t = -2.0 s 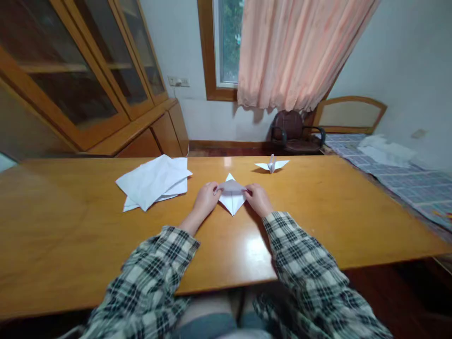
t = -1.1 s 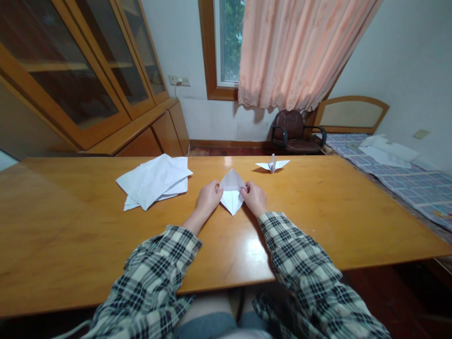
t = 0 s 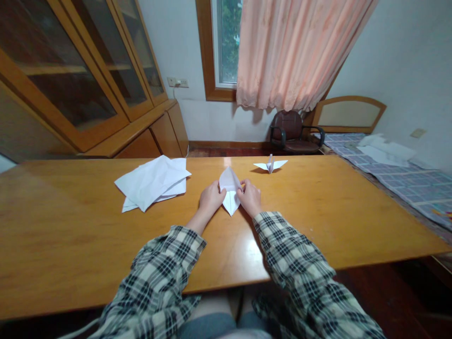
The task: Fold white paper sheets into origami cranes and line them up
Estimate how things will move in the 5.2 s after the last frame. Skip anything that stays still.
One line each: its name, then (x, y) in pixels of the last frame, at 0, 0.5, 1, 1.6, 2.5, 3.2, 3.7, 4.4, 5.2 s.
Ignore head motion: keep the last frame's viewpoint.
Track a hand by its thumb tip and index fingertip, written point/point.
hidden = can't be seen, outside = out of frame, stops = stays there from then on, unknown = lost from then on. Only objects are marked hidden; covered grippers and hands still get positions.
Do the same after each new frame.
left hand: (223, 189)/(221, 188) (220, 185)/(222, 194) (224, 189)/(222, 192) (228, 189)/(222, 188) (223, 192)/(222, 191) (222, 190)/(222, 187) (223, 189)/(222, 187) (224, 190)/(223, 178) (225, 190)/(228, 183)
right hand: (240, 190)/(239, 185) (245, 181)/(240, 191) (239, 186)/(237, 188) (240, 188)/(237, 188) (246, 186)/(241, 184) (240, 187)/(238, 188) (239, 187)/(237, 187) (236, 191)/(239, 190) (235, 192)/(229, 186)

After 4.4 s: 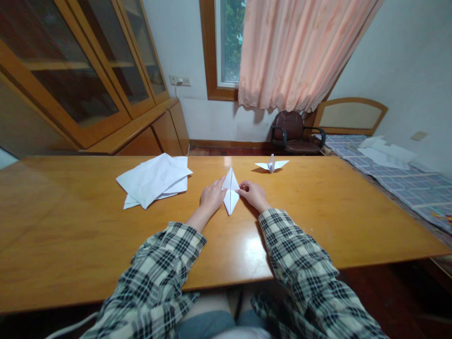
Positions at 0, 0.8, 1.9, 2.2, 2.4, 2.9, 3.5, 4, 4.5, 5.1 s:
left hand: (225, 189)/(224, 177) (226, 189)/(229, 183) (232, 197)/(229, 187) (232, 201)/(231, 189) (229, 200)/(232, 191) (225, 196)/(234, 191) (217, 197)/(224, 193) (211, 193)/(219, 191) (225, 199)/(232, 196) (230, 200)/(229, 198)
right hand: (237, 190)/(240, 190) (236, 191)/(230, 185) (232, 195)/(230, 186) (236, 193)/(234, 189) (238, 191)/(235, 189) (236, 192)/(236, 185) (246, 189)/(247, 183) (242, 195)/(235, 195) (237, 199)/(235, 195) (237, 200)/(235, 198)

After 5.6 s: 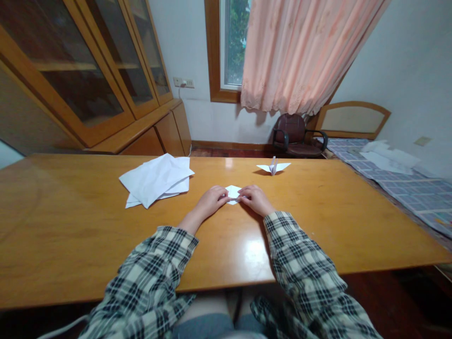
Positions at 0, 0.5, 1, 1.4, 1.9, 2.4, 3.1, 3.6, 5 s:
left hand: (232, 199)/(228, 200) (229, 196)/(229, 196) (227, 195)/(231, 196) (226, 196)/(231, 197) (231, 194)/(231, 196) (230, 194)/(229, 183) (231, 194)/(230, 186) (231, 194)/(231, 190) (226, 197)/(233, 191)
right hand: (238, 198)/(238, 198) (239, 195)/(241, 197) (238, 196)/(239, 195) (239, 196)/(235, 197) (235, 193)/(236, 191) (234, 193)/(234, 189) (235, 193)/(235, 188) (236, 193)/(235, 190) (237, 196)/(231, 192)

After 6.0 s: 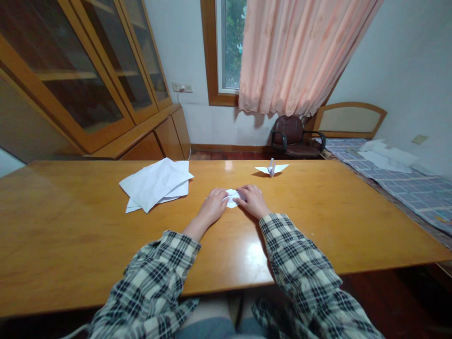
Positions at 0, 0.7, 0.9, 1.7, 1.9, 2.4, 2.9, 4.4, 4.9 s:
left hand: (227, 198)/(229, 196) (231, 203)/(225, 192) (230, 204)/(224, 193) (234, 208)/(227, 197) (233, 206)/(227, 197) (222, 195)/(226, 194) (223, 198)/(227, 198) (229, 204)/(229, 206) (231, 202)/(228, 203)
right hand: (235, 199)/(236, 190) (235, 201)/(237, 193) (236, 197)/(237, 193) (237, 197)/(237, 196) (236, 198)/(237, 198) (237, 195)/(235, 194) (240, 199)/(236, 200) (237, 205)/(235, 205) (238, 202)/(237, 202)

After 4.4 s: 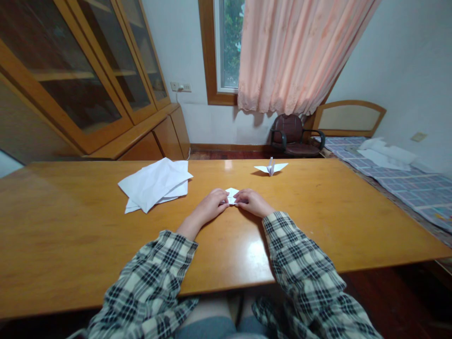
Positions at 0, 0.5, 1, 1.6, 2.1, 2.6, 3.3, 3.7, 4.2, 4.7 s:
left hand: (229, 204)/(228, 206) (230, 201)/(227, 203) (228, 199)/(227, 200) (223, 200)/(230, 201) (219, 200)/(230, 200) (227, 201)/(230, 201) (230, 200)/(228, 197) (231, 203)/(231, 194) (230, 202)/(233, 198) (230, 200)/(235, 199)

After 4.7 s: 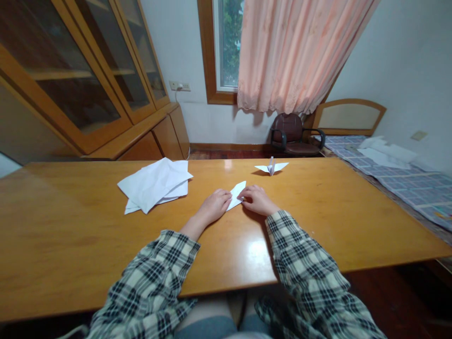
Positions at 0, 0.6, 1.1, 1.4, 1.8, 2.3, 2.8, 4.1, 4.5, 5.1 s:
right hand: (244, 202)/(238, 200) (243, 200)/(239, 200) (242, 202)/(240, 200) (240, 201)/(240, 201) (239, 199)/(240, 200) (238, 198)/(239, 197) (241, 197)/(241, 197) (244, 198)/(241, 199) (245, 191)/(246, 187) (245, 189)/(245, 185)

